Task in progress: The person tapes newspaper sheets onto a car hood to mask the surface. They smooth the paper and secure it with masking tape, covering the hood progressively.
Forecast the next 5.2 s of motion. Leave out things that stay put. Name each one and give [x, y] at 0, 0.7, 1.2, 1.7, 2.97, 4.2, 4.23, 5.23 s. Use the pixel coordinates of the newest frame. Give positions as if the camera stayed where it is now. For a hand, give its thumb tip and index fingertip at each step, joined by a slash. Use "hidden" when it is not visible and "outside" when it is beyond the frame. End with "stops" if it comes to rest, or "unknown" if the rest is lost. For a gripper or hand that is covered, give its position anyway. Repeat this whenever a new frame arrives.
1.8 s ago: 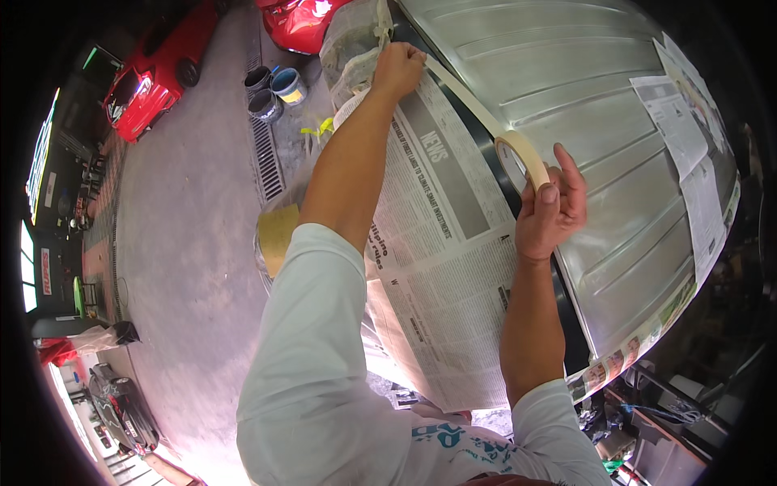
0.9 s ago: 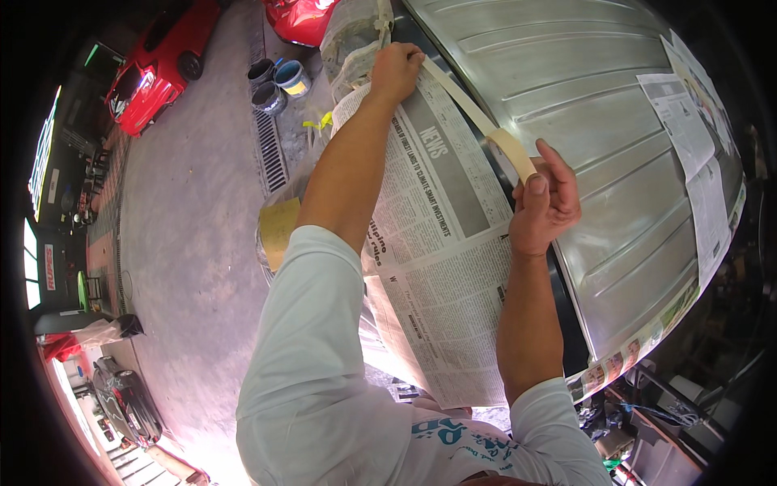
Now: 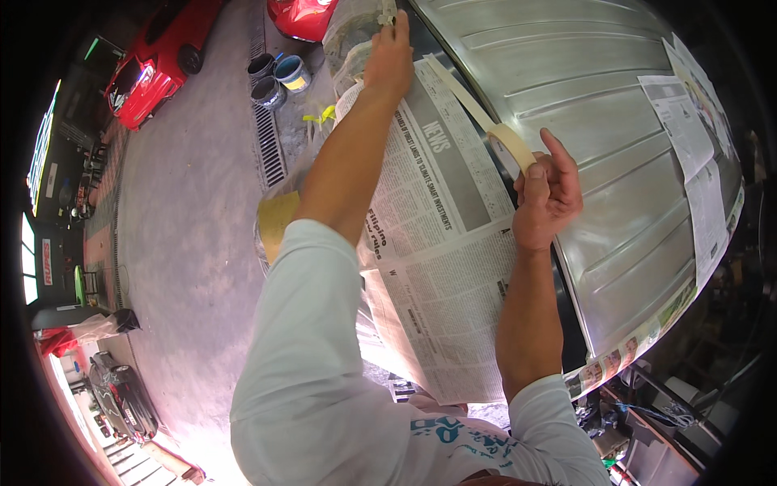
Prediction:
masking tape roll: [511, 154] [509, 155] [541, 267] hidden hidden [568, 277] [567, 278] [566, 286]
newspaper sheet with NEWS banner: [435, 245] [443, 239] [450, 236] [447, 236] [442, 245] [441, 269] [442, 270] [446, 263]
left hand: [411, 55]/[408, 14] [422, 84]/[435, 55] [420, 84]/[436, 54] [417, 79]/[433, 54] [419, 86]/[431, 60] [512, 242]/[498, 174] [512, 242]/[498, 173] [517, 235]/[508, 166]
right hand: [532, 164]/[541, 133] [523, 138]/[518, 118] [543, 262]/[537, 245] [539, 255]/[528, 254] [538, 252]/[530, 263] [543, 242]/[541, 259] [543, 244]/[538, 259] [545, 252]/[534, 250]

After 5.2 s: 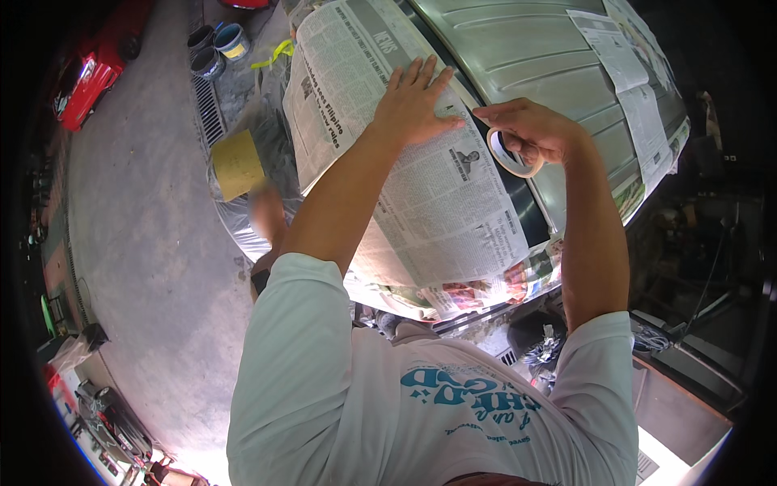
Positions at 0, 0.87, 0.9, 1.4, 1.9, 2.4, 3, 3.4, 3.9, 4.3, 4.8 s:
masking tape roll: [514, 152] [509, 155] [509, 155] [519, 174] [534, 271] hidden hidden hidden hidden hidden hidden
right hand: [489, 119]/[479, 125] [483, 125]/[471, 130] [482, 125]/[473, 132] [493, 139]/[487, 145] [538, 260]/[530, 238] [532, 261]/[527, 233] [560, 259]/[552, 231] [537, 262]/[529, 234] stops

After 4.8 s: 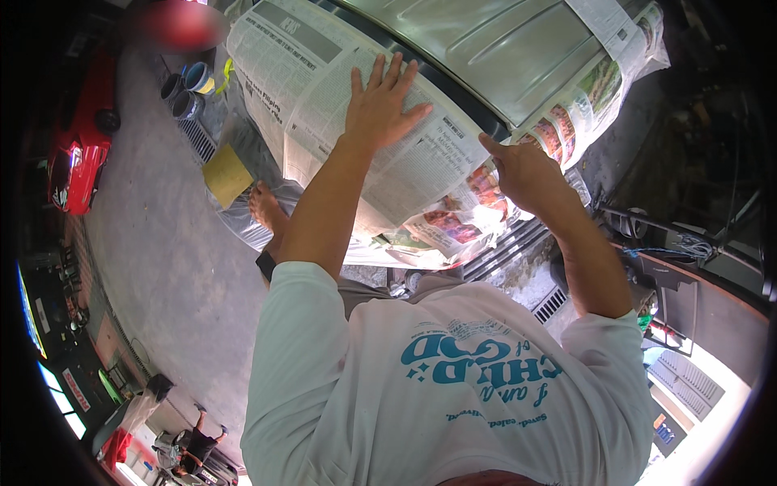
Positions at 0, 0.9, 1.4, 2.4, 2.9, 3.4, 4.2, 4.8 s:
left hand: [427, 107]/[411, 62] [428, 111]/[428, 78] [463, 150]/[461, 109] [470, 158]/[478, 124] [473, 157]/[487, 135] [479, 166]/[492, 146] [491, 139]/[505, 126] [486, 150]/[488, 144]
right hand: [504, 159]/[487, 136] [500, 161]/[483, 138] [497, 161]/[483, 139] [505, 148]/[502, 152] [509, 153]/[510, 160] [505, 151]/[513, 155] [504, 153]/[507, 156] [499, 153]/[503, 150]

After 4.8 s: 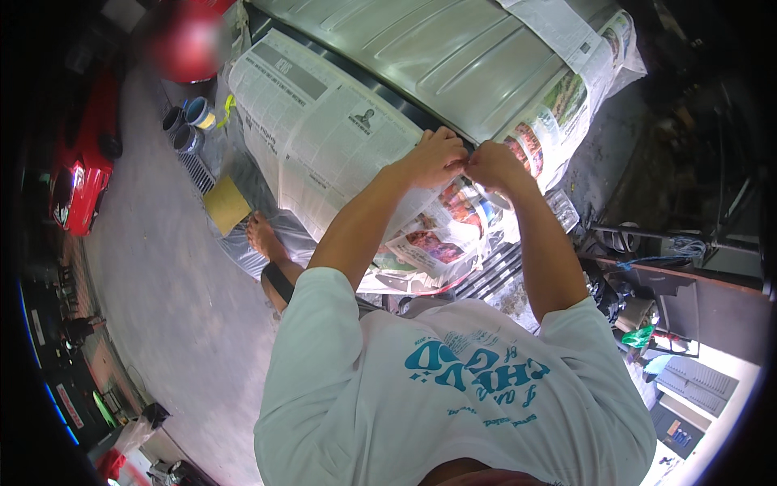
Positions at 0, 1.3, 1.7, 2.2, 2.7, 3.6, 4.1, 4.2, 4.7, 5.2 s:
newspaper sheet with NEWS banner: [322, 143] [290, 163] [337, 199] [417, 225] [426, 227] [404, 229] [434, 267] [441, 268] [446, 300] [489, 308]
left hand: [457, 171]/[459, 167] [439, 231]/[450, 216] [476, 257]/[495, 239] [480, 298]/[515, 283] [488, 285]/[530, 268] [516, 253]/[543, 221] [441, 197]/[468, 185] [430, 190]/[451, 175] [340, 251]/[336, 239] [225, 278]/[215, 262]
right hand: [468, 172]/[472, 170] [492, 48]/[499, 25] [489, 243]/[506, 208] [478, 288]/[508, 225] [502, 270]/[533, 210] [525, 241]/[553, 194] [550, 283]/[571, 277] [565, 278]/[586, 275] [632, 252]/[647, 250] [664, 323]/[671, 316]

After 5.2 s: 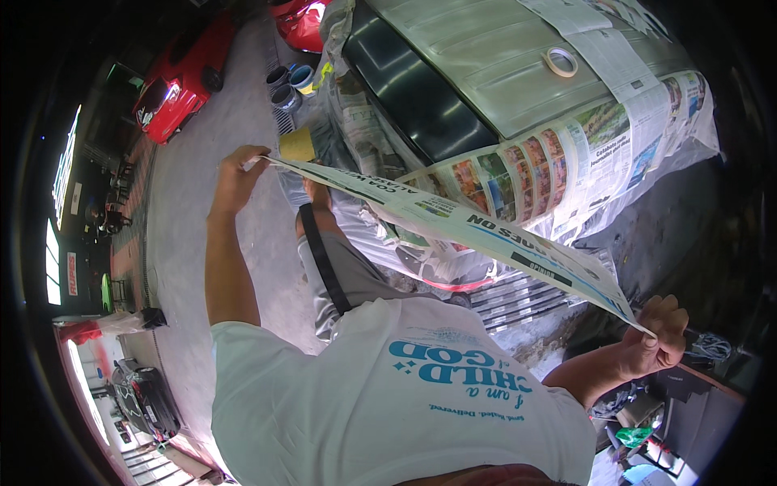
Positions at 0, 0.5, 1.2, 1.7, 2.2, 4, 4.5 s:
newspaper sheet with NEWS banner: [431, 219] [383, 166] [387, 137] [393, 125] [393, 125] [438, 133] [473, 144]
left hand: [266, 164]/[265, 150] [240, 92]/[244, 84] [352, 31]/[354, 29] [375, 30]/[376, 27] [379, 31]/[380, 29] [281, 121]/[283, 115] [293, 96]/[286, 39]
right hand: [645, 343]/[654, 335] [653, 327]/[657, 323] [531, 203]/[542, 195] [523, 199]/[528, 198] [519, 205]/[523, 204] [688, 58]/[697, 40] unknown

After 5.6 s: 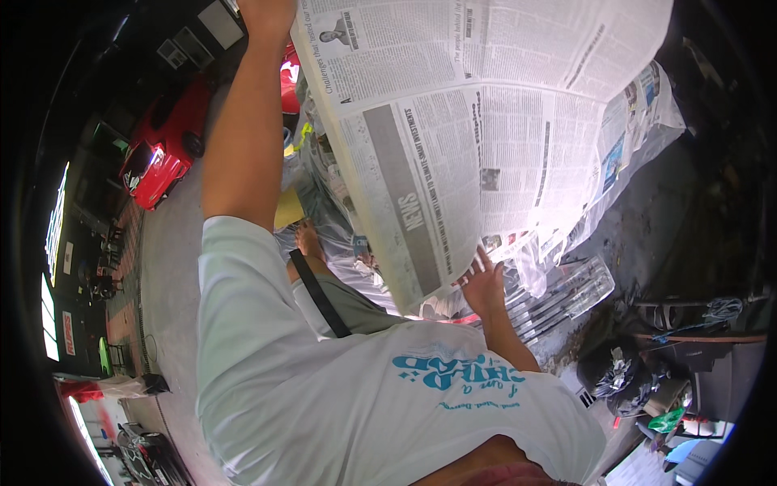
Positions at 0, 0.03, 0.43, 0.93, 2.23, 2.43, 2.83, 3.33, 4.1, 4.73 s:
newspaper sheet with NEWS banner: [476, 87] [477, 83] [456, 52] [427, 73] outside outside outside [457, 3] [464, 12] [456, 62]
left hand: outside outside [296, 25]/[299, 29] [305, 65]/[303, 66] outside outside outside outside outside [339, 68]/[336, 62]
right hand: [506, 260]/[480, 247] [510, 253]/[485, 237] [549, 189]/[514, 172] [520, 141]/[511, 128] [620, 12]/[607, 5] [632, 9]/[620, 3] [631, 11]/[620, 4] [637, 19]/[626, 13] [644, 19]/[636, 14] [568, 167]/[570, 157]

